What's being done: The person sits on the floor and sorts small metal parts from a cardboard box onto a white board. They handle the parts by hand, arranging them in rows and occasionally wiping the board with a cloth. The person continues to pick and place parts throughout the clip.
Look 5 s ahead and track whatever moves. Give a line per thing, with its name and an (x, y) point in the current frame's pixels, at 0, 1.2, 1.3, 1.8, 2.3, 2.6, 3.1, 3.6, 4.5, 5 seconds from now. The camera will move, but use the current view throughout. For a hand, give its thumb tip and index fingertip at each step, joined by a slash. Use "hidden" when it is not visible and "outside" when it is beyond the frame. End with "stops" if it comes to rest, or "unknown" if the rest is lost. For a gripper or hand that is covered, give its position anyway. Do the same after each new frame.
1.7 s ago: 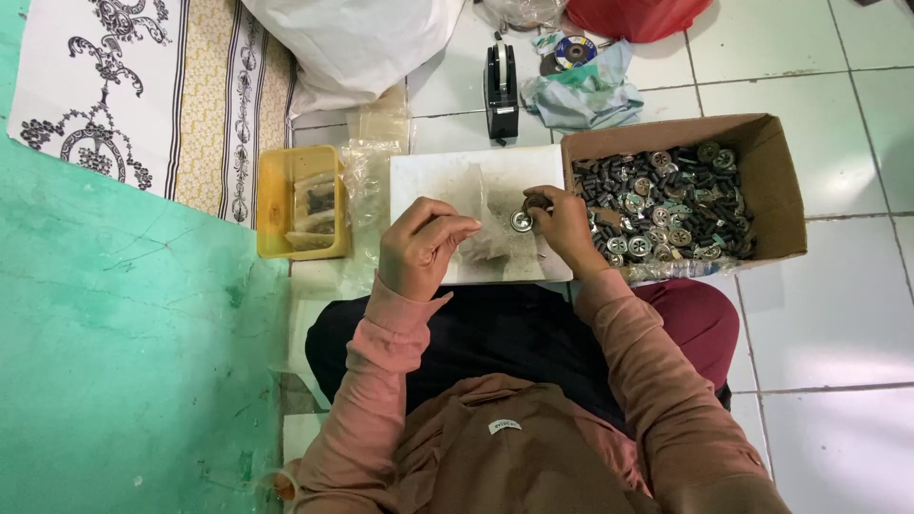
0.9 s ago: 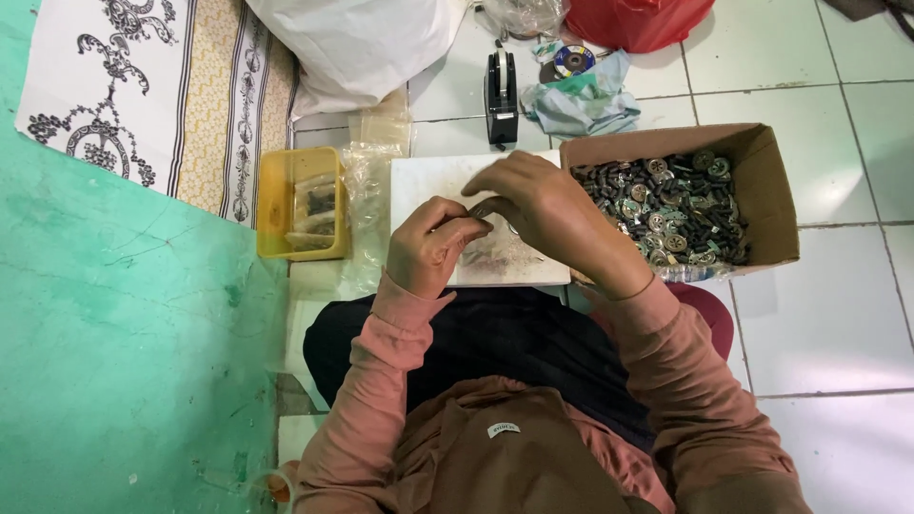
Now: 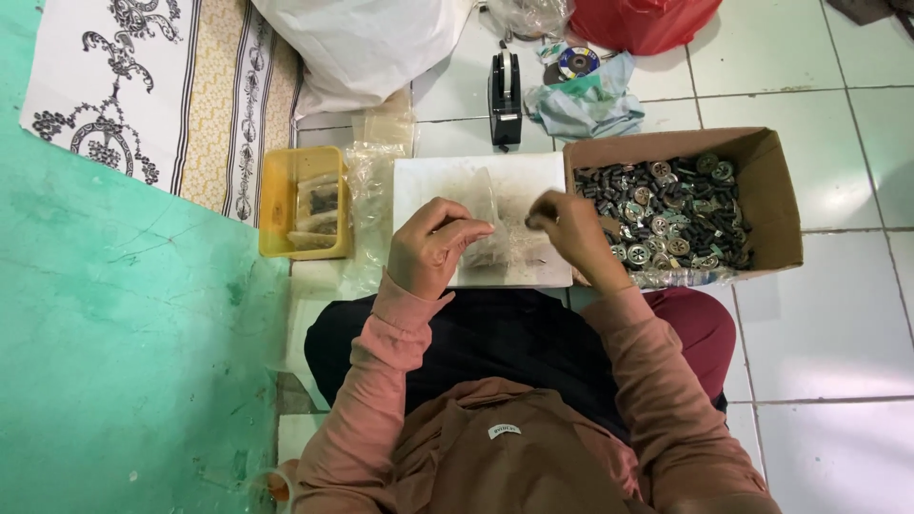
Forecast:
clear plastic bag: (488, 226) (496, 220) (502, 213) (486, 194) (459, 220) (467, 223) (481, 221) (491, 210) (507, 201) (500, 221)
left hand: (481, 216)/(494, 227) (457, 264)/(450, 220) (465, 258)/(457, 217) (474, 250)/(466, 224) (471, 220)/(469, 226) (454, 216)/(456, 220) (488, 212)/(451, 206) (474, 235)/(455, 198) (510, 275)/(510, 249) (508, 262)/(511, 233)
right hand: (532, 226)/(531, 216) (513, 210)/(522, 204) (515, 205)/(522, 197) (493, 261)/(499, 248) (509, 261)/(510, 260) (522, 254)/(522, 263) (527, 276)/(530, 283) (518, 269)/(524, 268) (495, 270)/(488, 225) (504, 195)/(505, 158)

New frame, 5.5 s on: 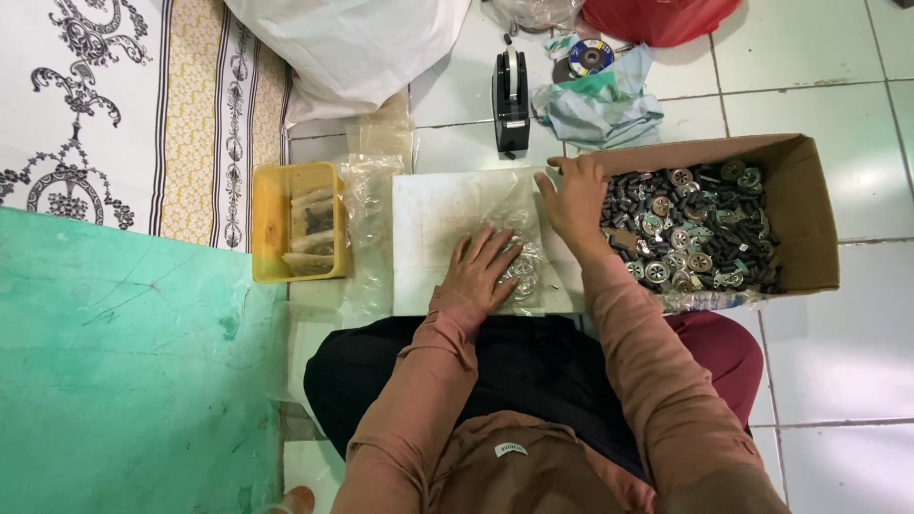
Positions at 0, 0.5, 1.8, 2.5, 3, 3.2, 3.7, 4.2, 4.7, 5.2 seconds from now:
clear plastic bag: (514, 243) (516, 240) (514, 243) (516, 268) (508, 267) (511, 266) (514, 263) (512, 266) stops
left hand: (520, 279)/(522, 245) (521, 275)/(522, 248) (519, 278)/(529, 249) (516, 281)/(513, 242) (492, 259)/(500, 245) (490, 258)/(498, 244) (494, 260)/(499, 249) (494, 253)/(499, 251) (495, 255)/(497, 242) (492, 253)/(480, 223)
right hand: (534, 178)/(549, 165) (504, 166)/(510, 166) (522, 193)/(543, 164) (528, 231)/(512, 222) (531, 241)/(509, 241) (535, 245)/(516, 238) (522, 253)/(507, 227) (524, 220)/(520, 217) (520, 235)/(521, 221) (523, 237)/(516, 234)

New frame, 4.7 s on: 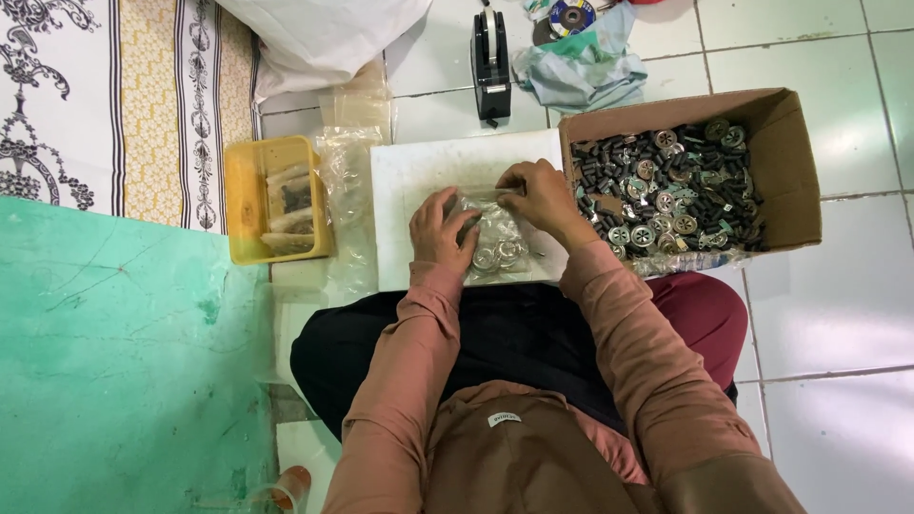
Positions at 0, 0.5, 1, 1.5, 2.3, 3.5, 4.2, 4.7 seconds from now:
left hand: (478, 225)/(479, 212) (475, 223)/(461, 193) (472, 215)/(474, 208) (474, 219)/(470, 214) (477, 220)/(475, 216) (475, 214)/(457, 180) (483, 228)/(484, 217) (480, 230)/(489, 216)
right hand: (502, 204)/(503, 190) (504, 204)/(497, 202) (498, 209)/(504, 192) (501, 215)/(499, 210) (501, 226)/(501, 215) (500, 201)/(505, 190) (511, 228)/(496, 221) (514, 108)/(519, 93)

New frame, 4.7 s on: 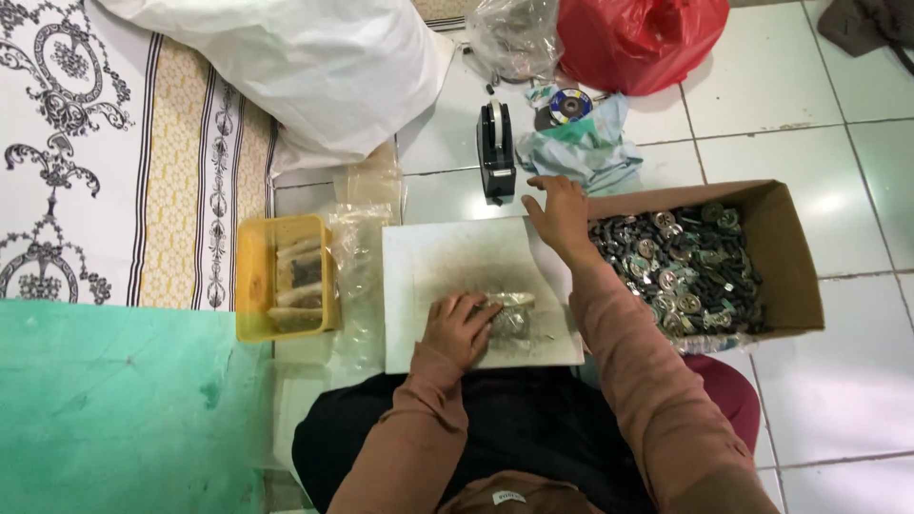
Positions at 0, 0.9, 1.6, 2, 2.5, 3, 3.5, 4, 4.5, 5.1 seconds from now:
clear plastic bag: (508, 317) (510, 323) (508, 318) (503, 316) (501, 320) (507, 315) (508, 336) (514, 371) (523, 393) (526, 403)
left hand: (493, 324)/(501, 308) (491, 326)/(505, 310) (493, 323)/(499, 308) (495, 323)/(499, 305) (490, 321)/(501, 309) (491, 324)/(499, 310) (553, 406)/(525, 350) (494, 371)/(480, 343) (523, 409)/(495, 369) (524, 412)/(508, 368)
right hand: (525, 198)/(530, 183) (514, 188)/(530, 194) (506, 191)/(506, 196) (509, 304)/(515, 304) (509, 306)/(517, 307) (504, 298)/(516, 286) (524, 339)/(531, 325) (572, 366)/(568, 348) (551, 396)/(549, 391) (556, 391)/(554, 386)

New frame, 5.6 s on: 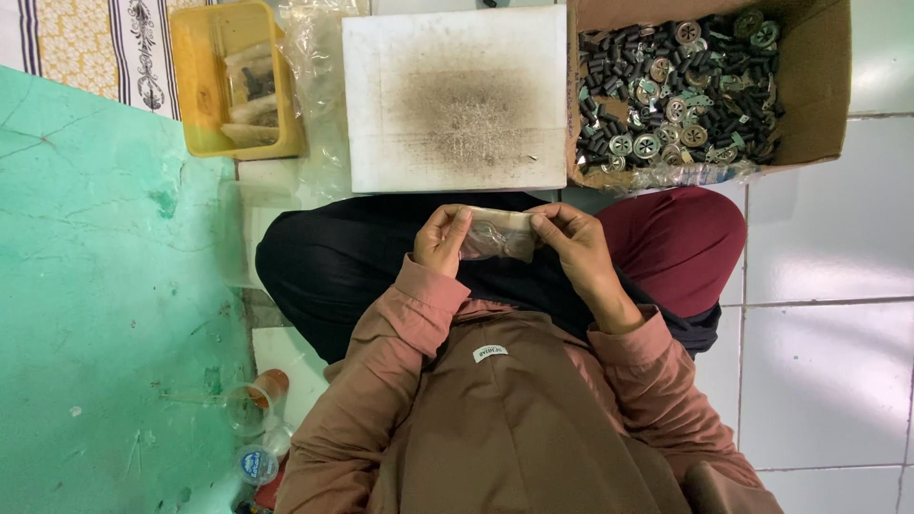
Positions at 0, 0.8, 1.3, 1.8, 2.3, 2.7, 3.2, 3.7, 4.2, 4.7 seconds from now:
clear plastic bag: (498, 234) (413, 197) (226, 141) (187, 72) (191, 40) stops
light blue and teal cloth: outside outside outside outside outside outside outside (445, 178) (416, 143) (385, 177)
left hand: (467, 212)/(475, 215) (411, 206)/(385, 173) (233, 155)/(215, 146) (178, 70)/(178, 73) (456, 78)/(439, 16) (489, 91)/(475, 34) (482, 116)/(470, 58) (451, 149)/(443, 111) (417, 196)/(432, 180) (425, 205)/(409, 171)
right hand: (529, 217)/(525, 213) (446, 205)/(450, 178) (246, 146)/(257, 109) (268, 95)/(255, 60) (452, 24)/(449, 2) outside outside (449, 244)/(432, 189) (424, 244)/(419, 188) (428, 215)/(414, 177)

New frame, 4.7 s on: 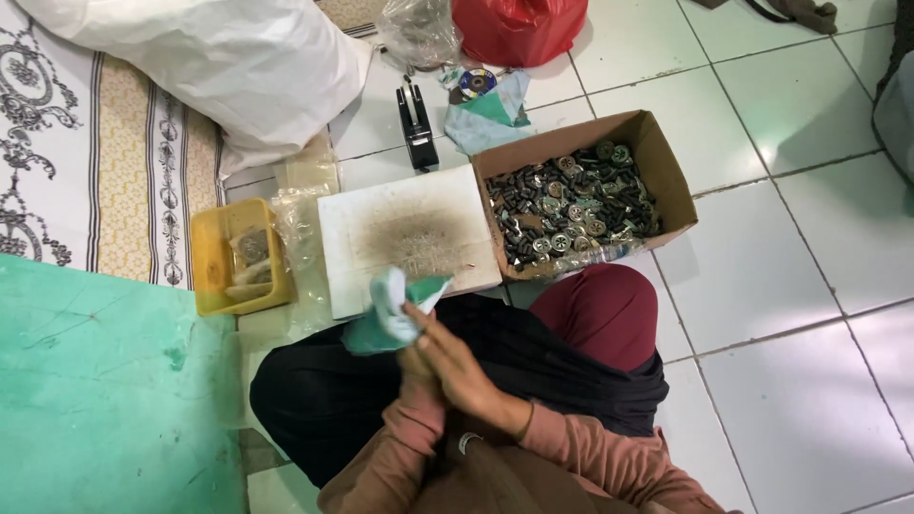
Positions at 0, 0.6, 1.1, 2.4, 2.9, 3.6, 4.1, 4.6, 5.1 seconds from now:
light blue and teal cloth: (393, 311) (395, 266) (457, 290) (475, 253) (463, 265) (420, 281) (472, 303) (441, 316) (427, 282)
left hand: (427, 327)/(411, 303) (400, 281)/(404, 251) (482, 326)/(489, 324) (446, 307)/(482, 258) (422, 317)/(453, 263) (405, 271)/(419, 253) (466, 290)/(465, 270) (447, 299)/(454, 312) (407, 287)/(426, 300)
right hand: (424, 327)/(411, 301) (417, 328)/(406, 280) (460, 269)/(436, 236) (487, 231)/(474, 235) (470, 254)/(456, 250) (431, 321)/(413, 296) (460, 306)/(449, 330) (458, 346)/(454, 349) (473, 318)/(429, 305)

